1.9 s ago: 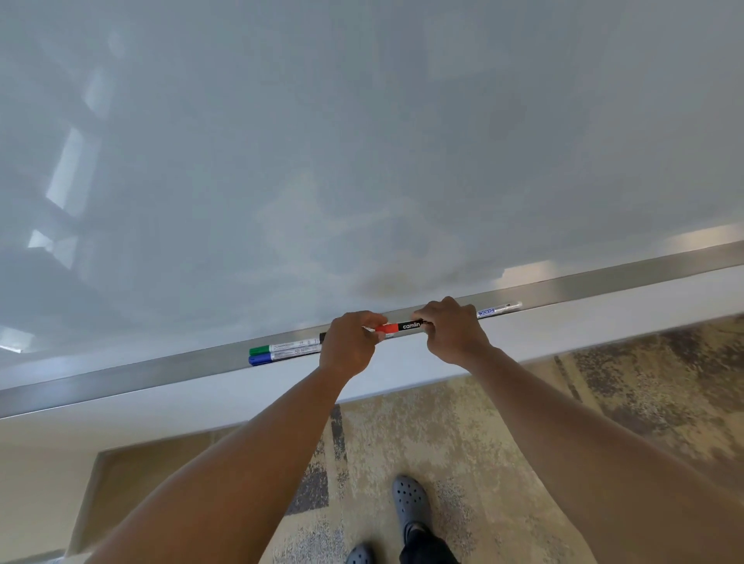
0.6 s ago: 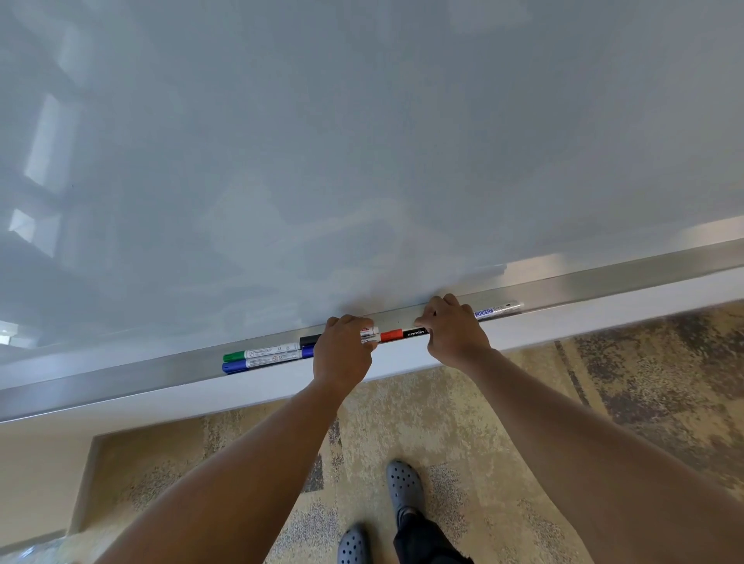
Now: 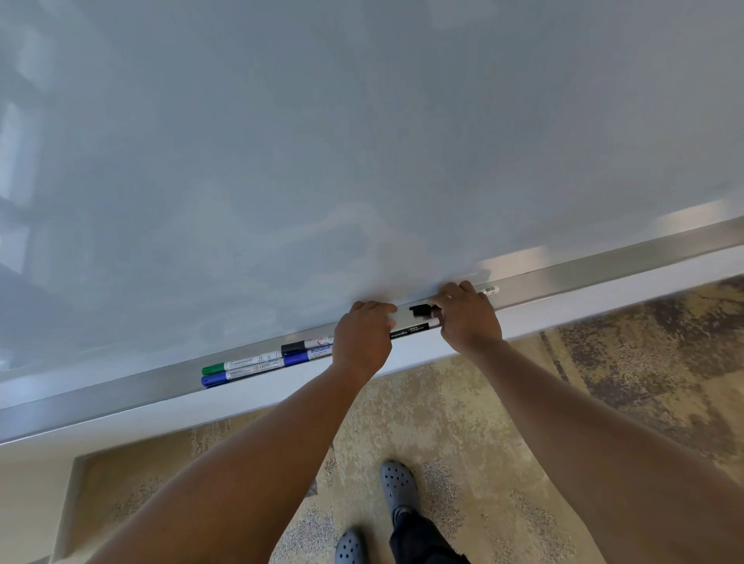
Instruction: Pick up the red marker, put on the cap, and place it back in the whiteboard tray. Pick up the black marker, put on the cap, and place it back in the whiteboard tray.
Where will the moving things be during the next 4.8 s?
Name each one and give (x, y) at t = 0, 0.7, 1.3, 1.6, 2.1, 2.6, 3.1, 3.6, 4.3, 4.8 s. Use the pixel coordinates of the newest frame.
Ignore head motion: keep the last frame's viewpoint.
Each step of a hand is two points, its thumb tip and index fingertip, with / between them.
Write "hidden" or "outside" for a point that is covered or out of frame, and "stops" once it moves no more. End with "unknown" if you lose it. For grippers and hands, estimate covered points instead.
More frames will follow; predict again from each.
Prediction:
black marker with white barrel: (463, 300) (471, 305) (477, 305) (478, 301) (468, 301) (404, 309) (325, 282) (265, 250) (223, 243) (243, 244)
black marker cap: (420, 310) hidden hidden hidden (404, 314) (319, 335) (248, 307) (188, 268) (152, 249) (179, 248)
left hand: (380, 321)/(395, 307) (415, 314)/(422, 315) (425, 310)/(430, 309) (424, 311)/(431, 304) (387, 324)/(394, 311) (323, 344)/(331, 340) (235, 313)/(247, 306) (160, 278)/(184, 265) (77, 249)/(136, 248) (116, 250)/(161, 252)
right hand: (450, 316)/(434, 303) (469, 304)/(461, 304) (472, 304)/(466, 302) (474, 304)/(468, 296) (473, 320)/(462, 303) (406, 326)/(392, 314) (332, 299)/(310, 292) (275, 267)/(245, 256) (219, 260)/(194, 240) (237, 253)/(214, 242)

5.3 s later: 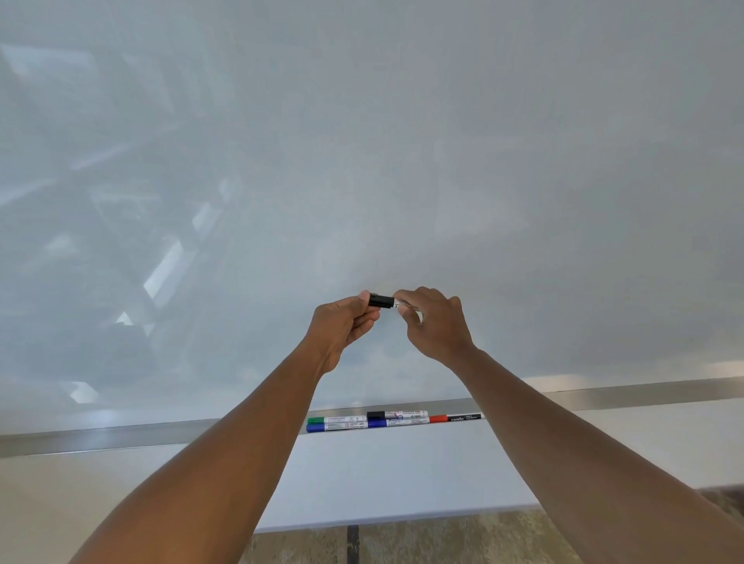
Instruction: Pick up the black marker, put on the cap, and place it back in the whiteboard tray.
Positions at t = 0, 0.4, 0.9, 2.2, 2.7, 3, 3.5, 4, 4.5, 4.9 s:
black marker with white barrel: (406, 305) (420, 327) (438, 362) (457, 406) stops
black marker cap: (381, 301) (398, 325) (417, 365) (439, 406) stops
left hand: (367, 292)/(374, 300) (384, 319)/(387, 322) (410, 367)/(410, 366) (431, 404)/(431, 401) (424, 407)/(427, 405) (408, 411)/(413, 405) (407, 410)/(412, 403) (396, 413)/(379, 410) (385, 421)/(371, 406) (384, 420)/(371, 405)
right hand: (406, 305)/(393, 299) (428, 330)/(410, 320) (455, 365)/(434, 356) (472, 407)/(457, 402) (472, 412)/(456, 403) (468, 413)/(452, 404) (463, 413)/(449, 404) (450, 411)/(441, 403) stops

